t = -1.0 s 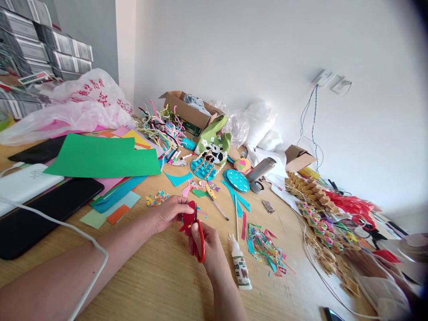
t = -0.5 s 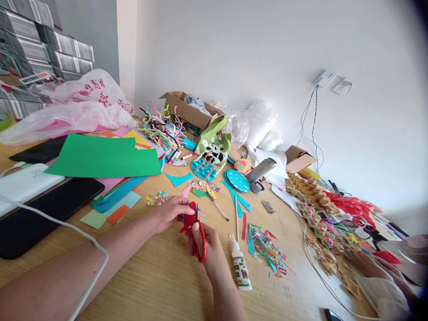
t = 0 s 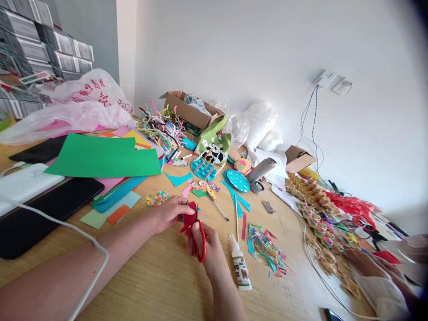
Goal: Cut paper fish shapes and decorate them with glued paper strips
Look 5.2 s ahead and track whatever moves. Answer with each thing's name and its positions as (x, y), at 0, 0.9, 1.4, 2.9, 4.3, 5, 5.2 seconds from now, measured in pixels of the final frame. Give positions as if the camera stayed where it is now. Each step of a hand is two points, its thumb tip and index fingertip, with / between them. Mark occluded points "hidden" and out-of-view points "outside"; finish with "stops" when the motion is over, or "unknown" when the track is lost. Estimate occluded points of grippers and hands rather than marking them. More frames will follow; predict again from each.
red paper fish with blue stripes: (190, 218) (189, 218) (190, 218) (189, 218) (204, 212) (197, 211) (197, 207)
red-handled scissors: (200, 235) (201, 235) (201, 235) (203, 232) (218, 227) (200, 227) (223, 232)
right hand: (194, 220)/(187, 240) (193, 223)/(187, 240) (193, 223)/(186, 239) (198, 219)/(190, 236) (209, 220)/(214, 216) (205, 228)/(202, 224) (216, 219)/(221, 217)

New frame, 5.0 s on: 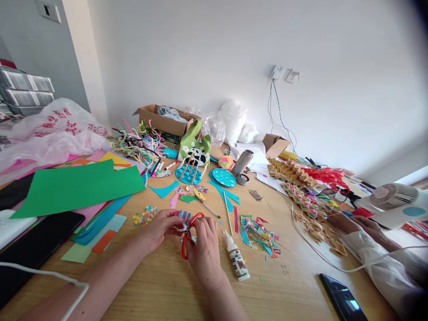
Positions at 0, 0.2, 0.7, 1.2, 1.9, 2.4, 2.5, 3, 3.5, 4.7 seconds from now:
red paper fish with blue stripes: (183, 218) (183, 213) (183, 217) (193, 226) (184, 205) (208, 196) (206, 195) (202, 196) stops
red-handled scissors: (188, 232) (210, 231) (215, 224) (219, 222) (217, 220) (216, 220) (214, 221) (209, 224) stops
left hand: (187, 219)/(186, 219) (185, 216)/(186, 215) (187, 220)/(188, 218) (184, 219)/(190, 213) (187, 205)/(184, 201) (210, 198)/(207, 196) (208, 198)/(205, 195) (205, 199)/(201, 194) (209, 201)/(203, 196) (209, 199)/(203, 196)
right hand: (194, 232)/(189, 229) (202, 220)/(206, 218) (205, 213)/(202, 220) (205, 218)/(209, 218) (217, 207)/(206, 219) (214, 206)/(206, 217) (211, 207)/(204, 219) (204, 211)/(201, 225) stops

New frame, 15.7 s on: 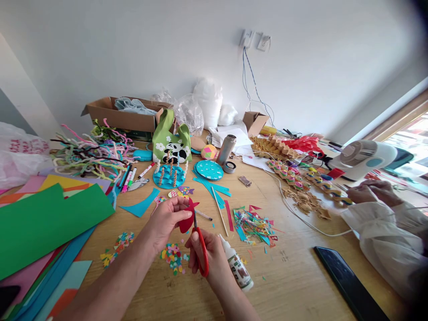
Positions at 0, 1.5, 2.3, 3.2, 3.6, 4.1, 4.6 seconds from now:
red paper fish with blue stripes: (187, 218) (188, 216) (183, 207) (148, 303) (150, 303) stops
red-handled scissors: (200, 243) (200, 243) (225, 232) (218, 241) (203, 249) outside outside
left hand: (194, 213)/(191, 203) (196, 213)/(192, 203) (189, 205)/(183, 199) outside/(162, 313) outside/(156, 319) outside/(119, 306) outside/(147, 302)
right hand: (191, 228)/(185, 247) (192, 229)/(182, 245) (224, 219)/(211, 229) (216, 230)/(204, 238) (190, 242)/(191, 250) outside (221, 296)/(222, 285)

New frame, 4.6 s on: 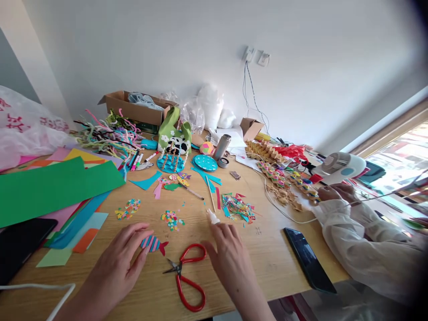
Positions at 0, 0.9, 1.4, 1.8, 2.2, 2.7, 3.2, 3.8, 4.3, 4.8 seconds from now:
white glue bottle: (219, 227) (212, 192) (203, 185) stops
left hand: (146, 247)/(154, 233) (163, 231)/(173, 220) (159, 225)/(165, 215) (158, 226)/(165, 217) (160, 229)/(168, 219) (158, 227)/(168, 220) (158, 225)/(167, 220) (158, 226)/(167, 225) stops
right hand: (206, 243)/(207, 237) (215, 198)/(213, 189) (219, 197)/(211, 192) (212, 214)/(203, 210) (210, 219)/(196, 214) (191, 212)/(180, 210) (190, 216)/(176, 215) (171, 215)/(171, 215) (173, 211)/(172, 213) (187, 194)/(183, 197)

